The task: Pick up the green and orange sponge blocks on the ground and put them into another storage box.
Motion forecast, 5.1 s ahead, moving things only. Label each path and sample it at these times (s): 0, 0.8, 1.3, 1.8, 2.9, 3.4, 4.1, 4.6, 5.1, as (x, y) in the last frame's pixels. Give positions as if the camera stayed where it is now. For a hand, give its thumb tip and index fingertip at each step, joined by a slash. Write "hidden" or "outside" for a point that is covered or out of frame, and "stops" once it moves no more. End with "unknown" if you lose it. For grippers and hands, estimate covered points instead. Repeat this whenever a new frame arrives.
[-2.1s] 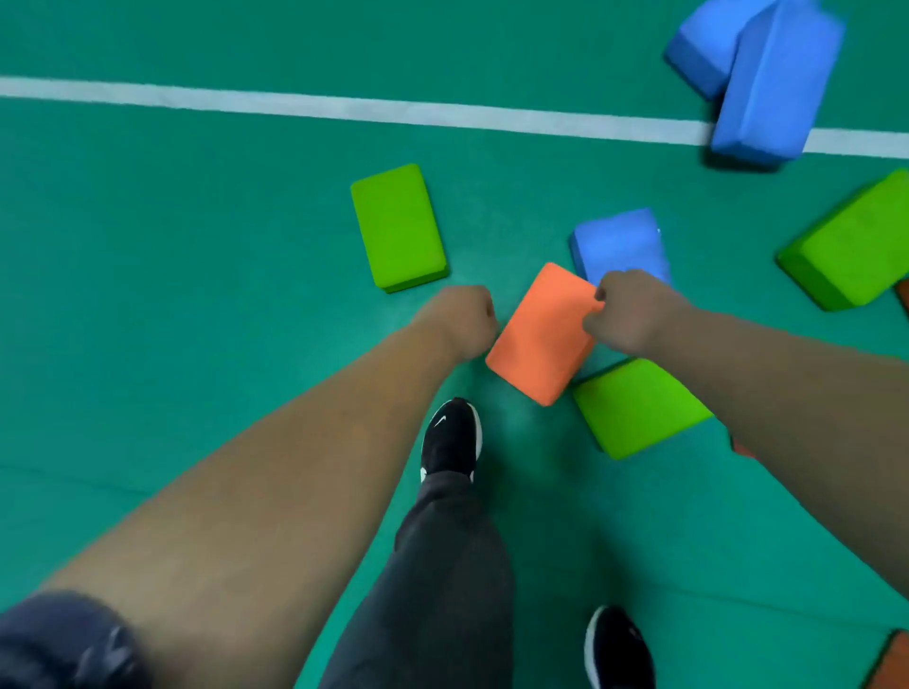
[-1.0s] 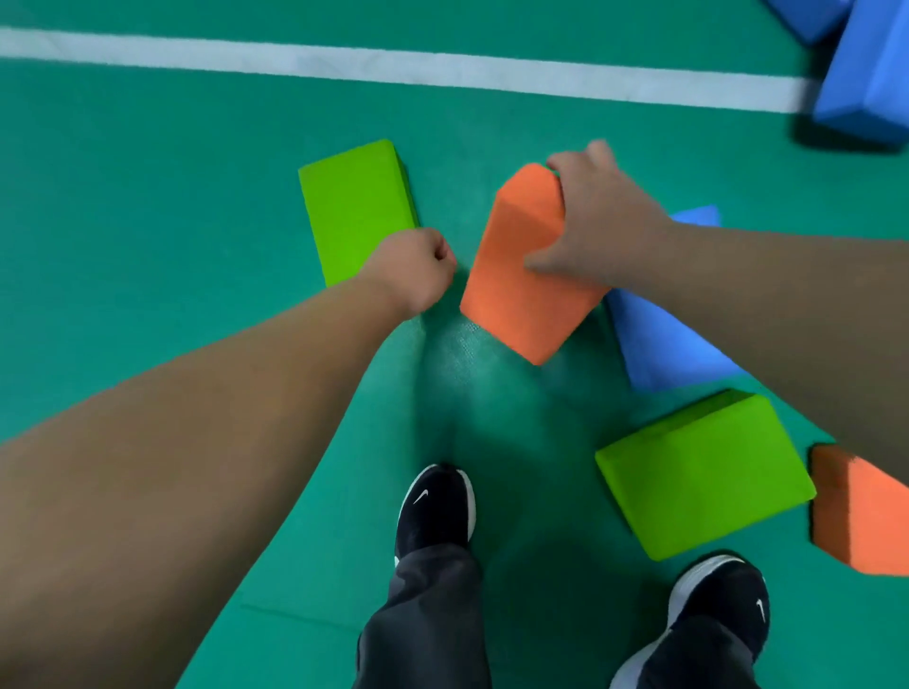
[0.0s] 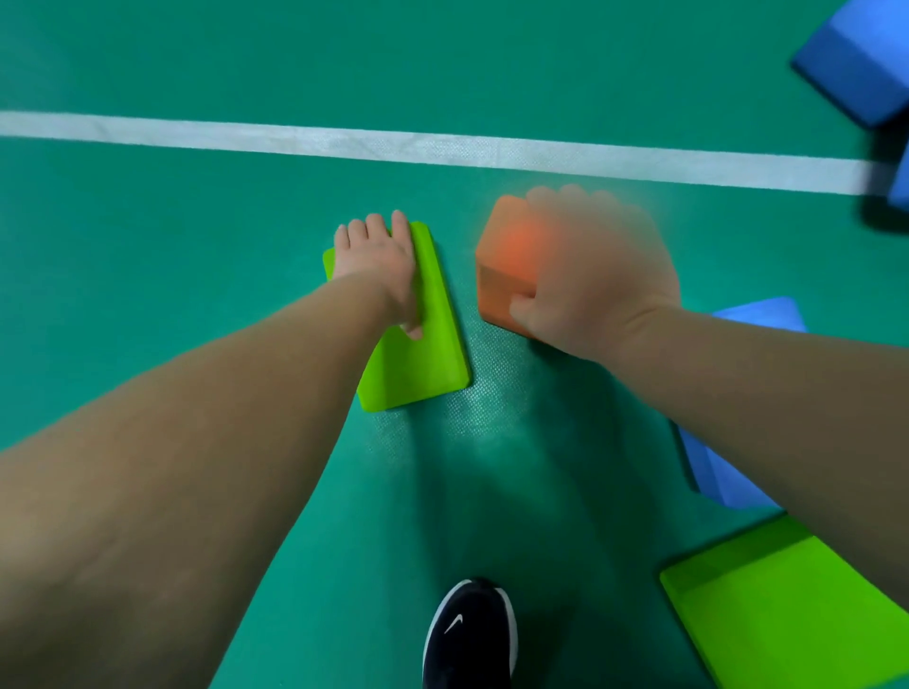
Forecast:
orange sponge block: (523, 267) outside hidden hidden hidden hidden hidden hidden hidden
green sponge block: (402, 320) (566, 527) hidden outside hidden outside outside outside hidden
left hand: (424, 336)/(387, 214) (636, 662)/(551, 450) unknown
right hand: (517, 295)/(546, 218) outside unknown

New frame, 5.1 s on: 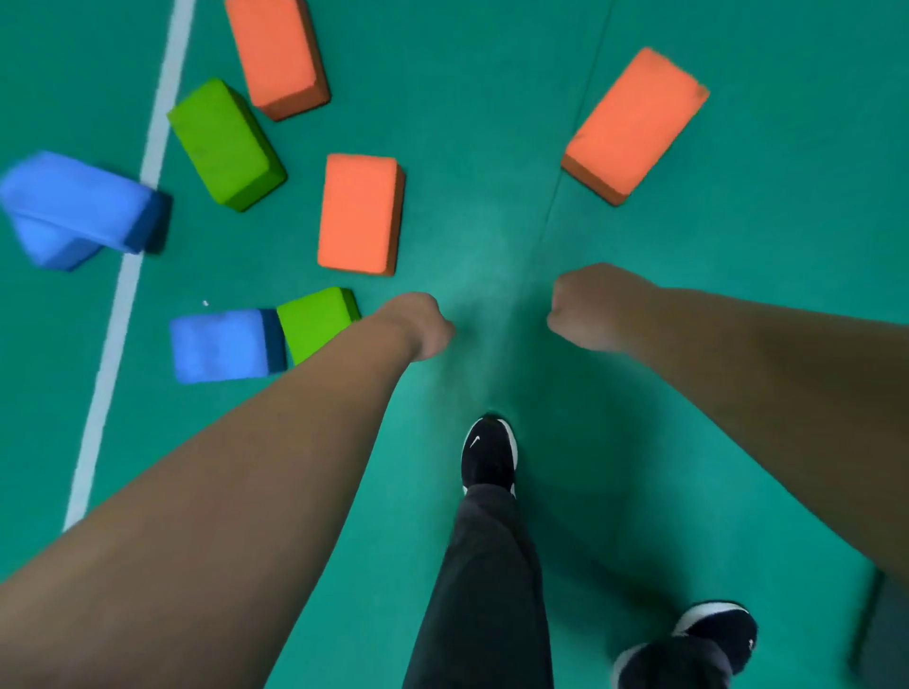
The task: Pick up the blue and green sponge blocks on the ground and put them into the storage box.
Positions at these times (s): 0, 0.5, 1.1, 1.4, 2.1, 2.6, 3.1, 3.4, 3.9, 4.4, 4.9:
blue sponge block: (227, 345) (227, 345) (227, 345) (227, 345) (227, 336) (224, 341) (273, 401) (325, 379) (511, 320) outside outside
green sponge block: (318, 322) (318, 322) (318, 322) (320, 350) (327, 345) (323, 361) (371, 350) (386, 295) (657, 343) outside outside
left hand: (435, 326)/(421, 336) (314, 397)/(305, 410) (300, 404)/(296, 416) (280, 372)/(279, 390) (246, 341)/(265, 356) (225, 348)/(250, 352) (282, 407)/(253, 439) (346, 381)/(299, 374) (540, 345)/(503, 286) outside outside
right hand: (568, 311)/(584, 319) (408, 331)/(413, 332) (362, 346)/(369, 342) (322, 345)/(312, 301) (327, 354)/(318, 294) (321, 359)/(316, 312) (374, 364)/(360, 297) (402, 317)/(389, 239) (680, 364)/(695, 308) outside outside

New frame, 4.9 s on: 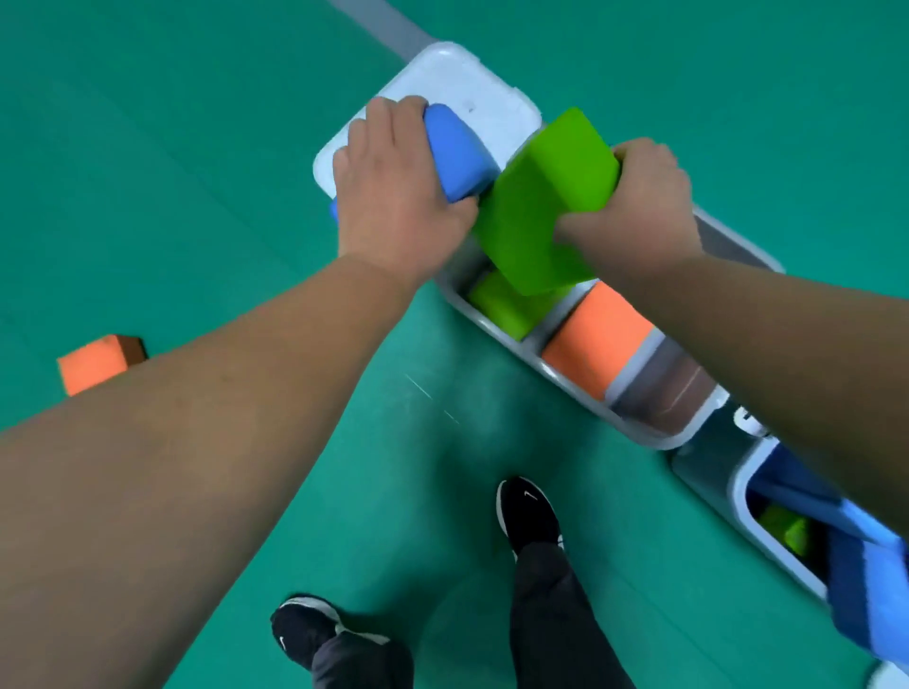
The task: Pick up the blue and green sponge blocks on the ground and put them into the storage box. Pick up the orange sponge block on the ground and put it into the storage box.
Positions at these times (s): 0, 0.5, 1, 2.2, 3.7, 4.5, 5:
blue sponge block: (443, 156) (589, 303) (523, 270) stops
green sponge block: (547, 203) (646, 355) (603, 337) stops
orange sponge block: (28, 641) (28, 641) (28, 641) (28, 641) (71, 648) outside (34, 449)
orange sponge block: (99, 364) (99, 364) (99, 364) (99, 364) (99, 364) (99, 364) (114, 387)
left hand: (466, 196)/(421, 127) (528, 347)/(527, 318) (430, 360)/(420, 351) outside (14, 660)/outside outside (6, 456)/outside
right hand: (563, 226)/(602, 184) (635, 347)/(645, 328) (509, 341)/(509, 337) outside (51, 569)/(48, 567) (43, 432)/(67, 419) (76, 399)/(83, 354)

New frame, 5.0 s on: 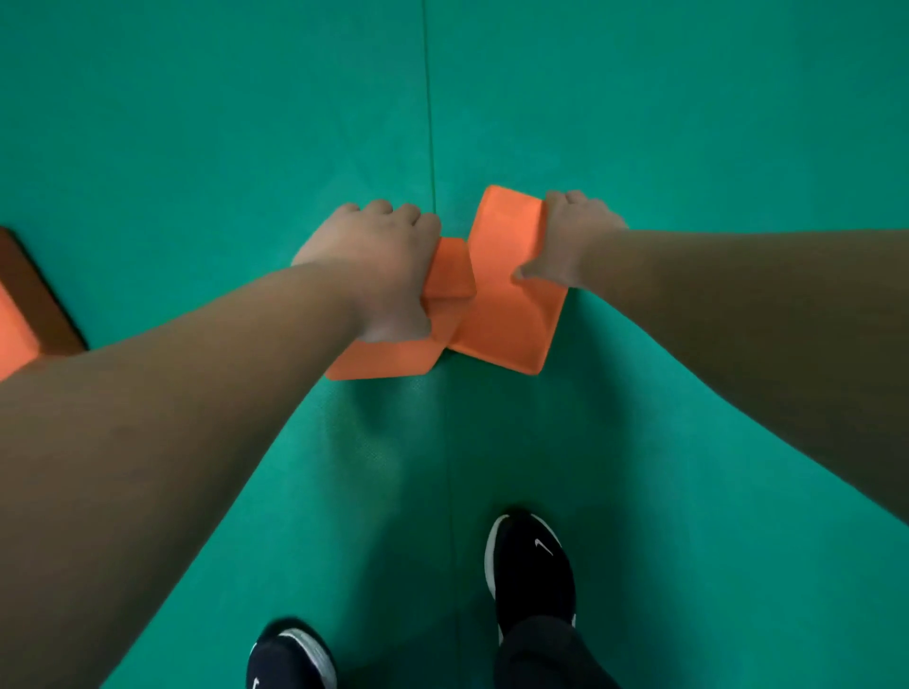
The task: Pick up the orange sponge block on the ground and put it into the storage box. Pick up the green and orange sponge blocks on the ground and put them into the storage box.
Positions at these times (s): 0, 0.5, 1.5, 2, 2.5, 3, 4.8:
orange sponge block: (419, 310) (414, 317) (668, 561) outside outside outside hidden
orange sponge block: (511, 280) (527, 305) (800, 571) outside outside outside hidden
left hand: (425, 318)/(419, 259) (412, 331)/(409, 274) (698, 629)/(683, 521) outside outside outside outside
right hand: (512, 282)/(556, 221) (503, 302)/(564, 233) (861, 624)/(896, 562) outside outside outside outside

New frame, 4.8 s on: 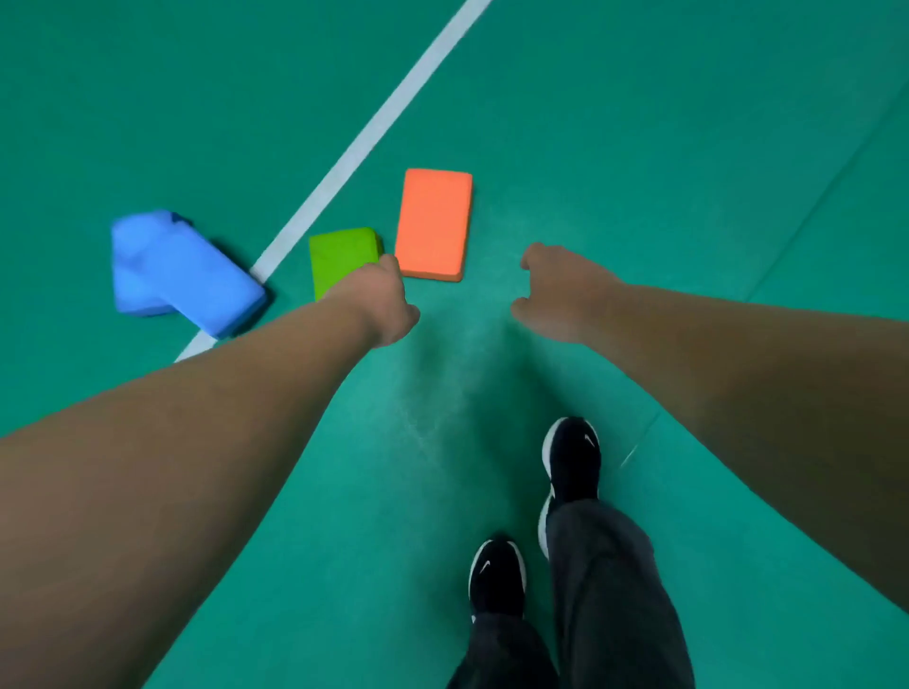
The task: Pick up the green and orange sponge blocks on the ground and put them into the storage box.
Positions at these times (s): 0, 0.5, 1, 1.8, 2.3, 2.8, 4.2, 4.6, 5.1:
green sponge block: (345, 259) (345, 259) (345, 259) (343, 281) (349, 318) (437, 319) outside outside outside
orange sponge block: (435, 224) (435, 224) (435, 224) (432, 248) (435, 330) (502, 349) outside outside outside
left hand: (410, 306)/(384, 275) (311, 273)/(292, 267) (342, 296)/(325, 278) (362, 292)/(334, 219) (348, 315)/(352, 281) (420, 330)/(427, 287) outside outside outside

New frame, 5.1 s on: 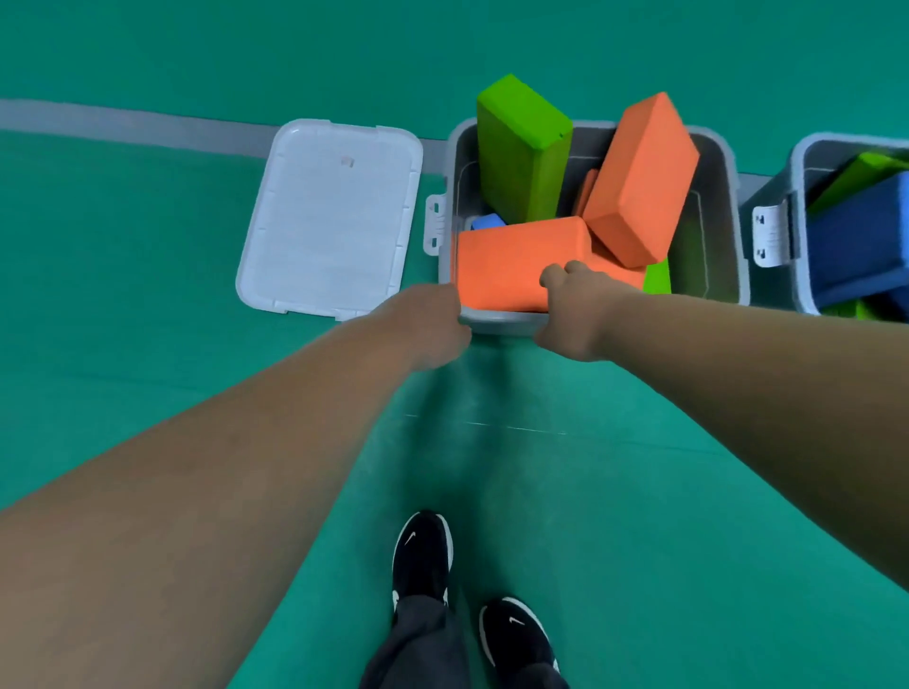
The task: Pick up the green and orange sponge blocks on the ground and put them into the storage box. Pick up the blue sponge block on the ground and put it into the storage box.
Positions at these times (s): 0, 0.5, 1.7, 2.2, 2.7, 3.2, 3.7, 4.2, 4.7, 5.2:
left hand: (456, 324)/(451, 311) (222, 497)/(228, 491) outside outside outside outside outside outside outside outside
right hand: (540, 330)/(550, 288) (330, 456)/(342, 416) outside outside outside outside outside outside outside outside

